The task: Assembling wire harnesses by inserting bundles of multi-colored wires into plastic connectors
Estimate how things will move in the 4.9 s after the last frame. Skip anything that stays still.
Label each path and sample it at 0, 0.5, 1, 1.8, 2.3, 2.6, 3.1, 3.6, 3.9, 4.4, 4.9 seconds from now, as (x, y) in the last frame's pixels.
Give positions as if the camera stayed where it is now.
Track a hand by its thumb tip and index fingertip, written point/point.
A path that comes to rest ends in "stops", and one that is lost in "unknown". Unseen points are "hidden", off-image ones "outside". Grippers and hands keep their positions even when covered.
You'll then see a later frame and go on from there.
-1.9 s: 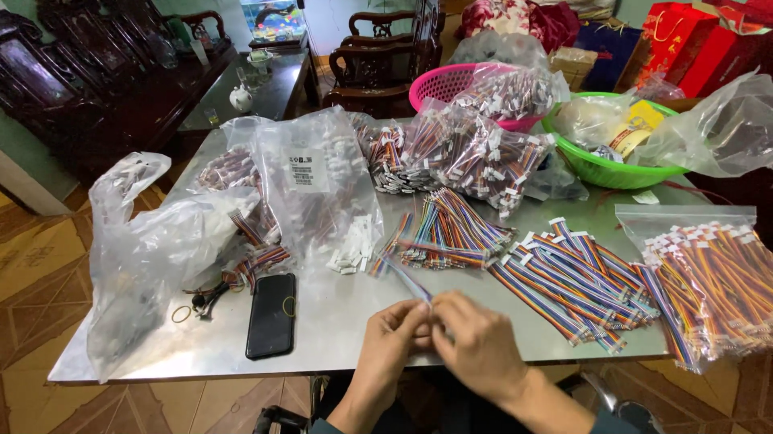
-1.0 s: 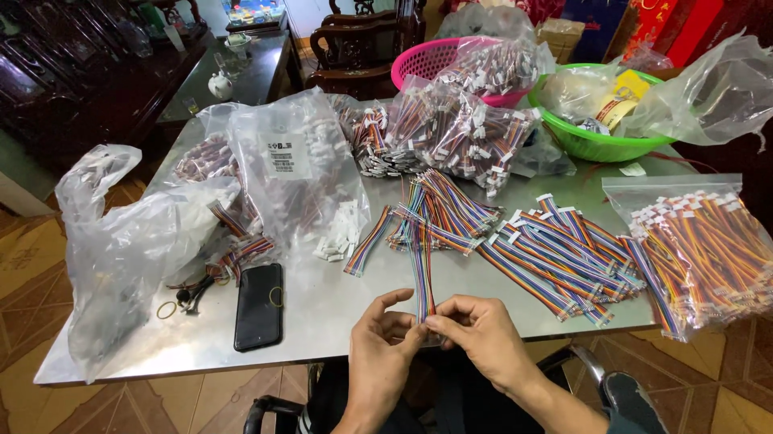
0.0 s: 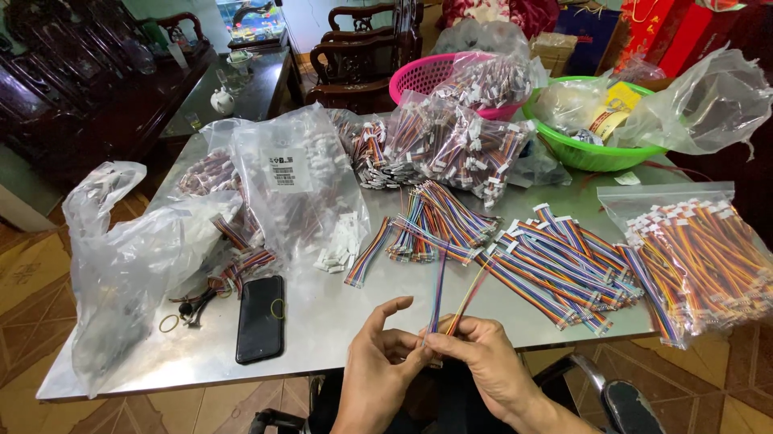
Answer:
multi-colored ribbon wire bundle: (444, 301) (449, 310) (454, 336) (446, 383) (456, 391) (458, 367) (469, 352) (472, 353) (471, 345) (465, 329) (463, 329)
left hand: (431, 349)/(414, 302) (429, 358)/(414, 304) (433, 385)/(421, 330) (436, 334)/(430, 343) (437, 335)/(432, 342) (421, 324)/(414, 334) (413, 308)/(369, 271) (346, 293)/(340, 282) (345, 294)/(342, 293) (412, 310)/(418, 300) (417, 313)/(423, 306)
right hand: (426, 337)/(423, 339) (424, 336)/(421, 339) (443, 311)/(446, 314) (427, 351)/(438, 361) (427, 360)/(438, 364) (426, 341)/(431, 354) (434, 316)/(434, 323) (434, 317)/(435, 327) (435, 321)/(444, 332) (434, 322)/(448, 336) (434, 325)/(441, 339)

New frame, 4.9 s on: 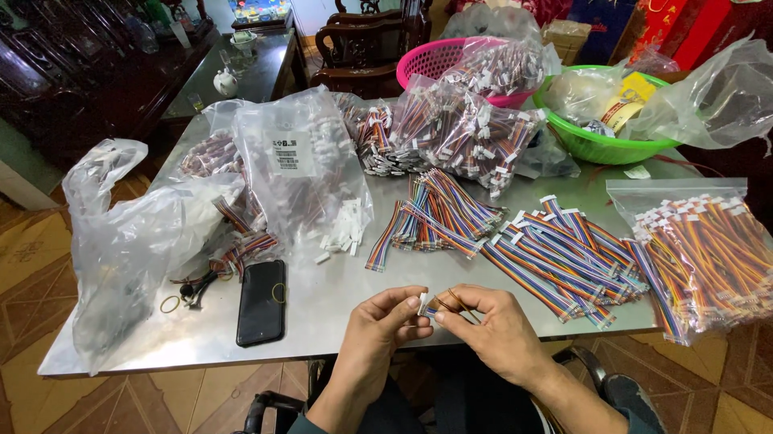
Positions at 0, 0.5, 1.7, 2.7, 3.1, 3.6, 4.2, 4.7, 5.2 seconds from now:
multi-colored ribbon wire bundle: (465, 318) (460, 313) (445, 315) (465, 339) (450, 321) (445, 326) (450, 332) (461, 363) (429, 299)
white plastic connector: (423, 303) (425, 310) (423, 311) (421, 309) (422, 307) (426, 308) (423, 306) (431, 293) (415, 239)
left hand: (419, 300)/(425, 294) (421, 311)/(427, 300) (423, 319)/(427, 305) (422, 316)/(425, 302) (420, 313)/(424, 300) (425, 310)/(426, 324) (418, 306)/(415, 324) (416, 308)/(430, 312) (447, 352)/(441, 363)
right hand: (436, 313)/(443, 327) (439, 317)/(455, 333) (433, 317)/(433, 331) (429, 316)/(431, 324) (428, 322)/(430, 330) (427, 319)/(425, 329) (423, 316)/(425, 325) (428, 309)/(421, 312) (431, 340)/(439, 349)

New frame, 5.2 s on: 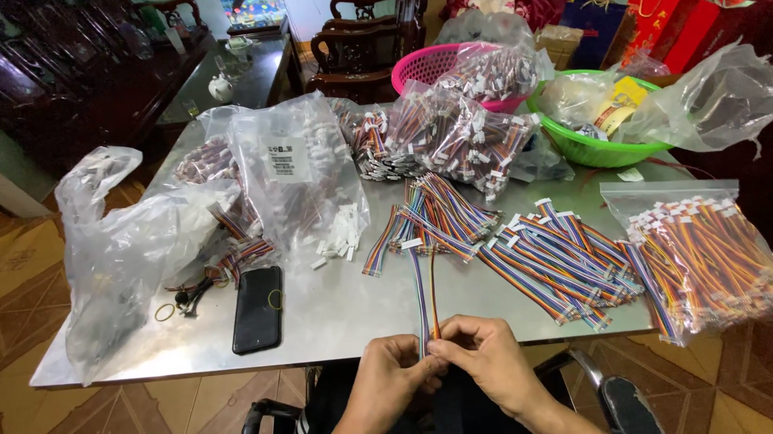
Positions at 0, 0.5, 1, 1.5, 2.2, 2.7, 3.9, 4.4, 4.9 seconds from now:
multi-colored ribbon wire bundle: (426, 304) (440, 337) (439, 380) (443, 383) (471, 382) (472, 382) (442, 333) stops
white plastic connector: (412, 244) (424, 275) (389, 326) (395, 331) (416, 319) (420, 321) stops
left hand: (445, 357)/(439, 368) (458, 395)/(447, 399) (436, 331)/(421, 310) (429, 326)/(416, 338) (413, 318)/(419, 308) (416, 319)/(422, 311) (427, 321)/(426, 309) stops
right hand: (429, 345)/(437, 354) (438, 312)/(442, 318) (421, 333)/(435, 345) (422, 340)/(434, 351) (433, 320)/(434, 330) (433, 323)/(434, 335) (434, 320)/(439, 332) (431, 327)/(426, 331) (435, 321)/(435, 333)

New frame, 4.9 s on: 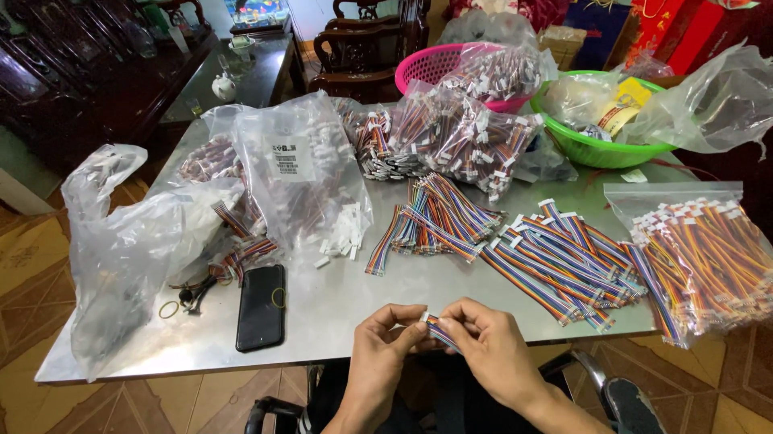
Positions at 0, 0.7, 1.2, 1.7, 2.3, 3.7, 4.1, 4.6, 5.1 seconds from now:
multi-colored ribbon wire bundle: (444, 334) (438, 338) (528, 257) (545, 269) stops
multi-colored ribbon wire bundle: (440, 234) (440, 234) (440, 234) (465, 224) (435, 288) (459, 319) (460, 316) (463, 343) (452, 382)
white plastic connector: (425, 317) (421, 318) (477, 249) (479, 254) (482, 260) stops
left hand: (428, 324)/(426, 314) (423, 324)/(422, 314) (398, 306)/(395, 292) (399, 314)/(404, 309) (429, 323)/(428, 332) (439, 373)/(434, 384) (436, 367)/(427, 379) (445, 391)/(438, 399) (438, 330)/(430, 336)
right hand: (438, 321)/(438, 333) (433, 323)/(432, 334) (478, 254)/(486, 233) (477, 235)/(478, 237) (430, 317)/(435, 322) (444, 309)/(447, 313) (444, 307)/(447, 313) (457, 301)/(460, 305) (422, 347)/(434, 363)

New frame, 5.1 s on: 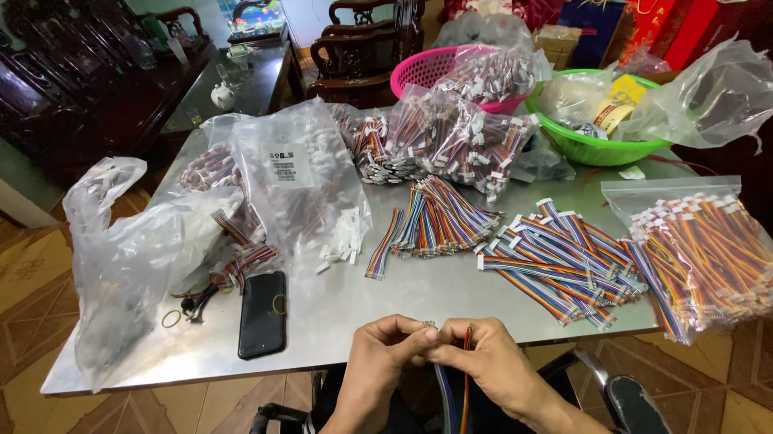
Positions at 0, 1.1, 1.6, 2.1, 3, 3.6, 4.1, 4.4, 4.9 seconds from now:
multi-colored ribbon wire bundle: (452, 383) (477, 345) (469, 319) (457, 317) (450, 321) (446, 318) (454, 322) (456, 320) (449, 322)
white plastic connector: (321, 268) hidden hidden (408, 310) (419, 313) (424, 316) stops
left hand: (438, 332)/(430, 338) (359, 281)/(348, 263) (358, 285)/(359, 281) (417, 313)/(413, 309) (416, 310)/(425, 298) (420, 315)/(429, 304) (423, 320)/(431, 304) (426, 322)/(433, 306) (421, 324)/(429, 312)
right hand: (422, 349)/(435, 365) (446, 307)/(445, 314) (442, 309)/(452, 324) (438, 315)/(431, 320) (432, 321)/(432, 332) (437, 324)/(444, 340) (444, 321)/(455, 337) (445, 324)/(448, 338) (435, 328)/(442, 340)

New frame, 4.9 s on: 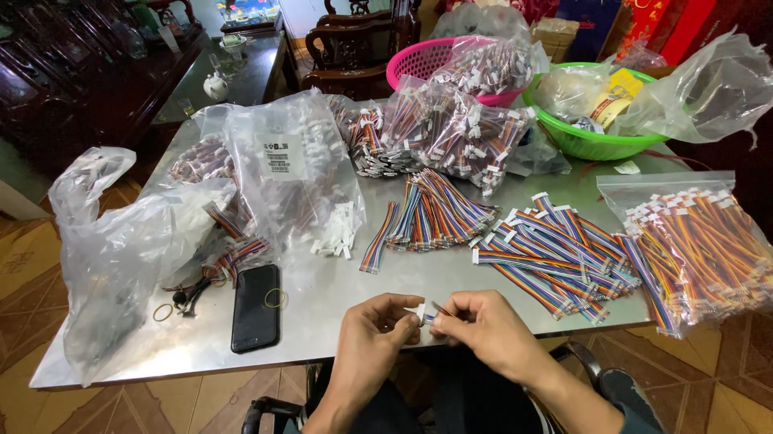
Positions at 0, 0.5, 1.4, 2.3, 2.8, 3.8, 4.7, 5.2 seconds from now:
multi-colored ribbon wire bundle: (444, 316) (444, 314) (445, 317) (443, 312) (440, 318) (442, 323) (426, 287) (430, 295)
white plastic connector: (420, 312) (419, 310) (419, 307) (420, 306) (423, 305) (424, 303) (409, 235) (420, 238)
left hand: (417, 317)/(425, 306) (419, 314)/(423, 302) (416, 309)/(423, 299) (419, 312)/(423, 303) (421, 308)/(425, 320) (416, 304)/(418, 319) (446, 347)/(435, 359) (439, 350)/(428, 360)
right hand: (430, 321)/(438, 333) (430, 315)/(436, 335) (428, 326)/(438, 335) (427, 317)/(432, 330) (427, 317)/(425, 331) (426, 316)/(423, 322) (425, 327)/(426, 329) (429, 330)/(437, 341)

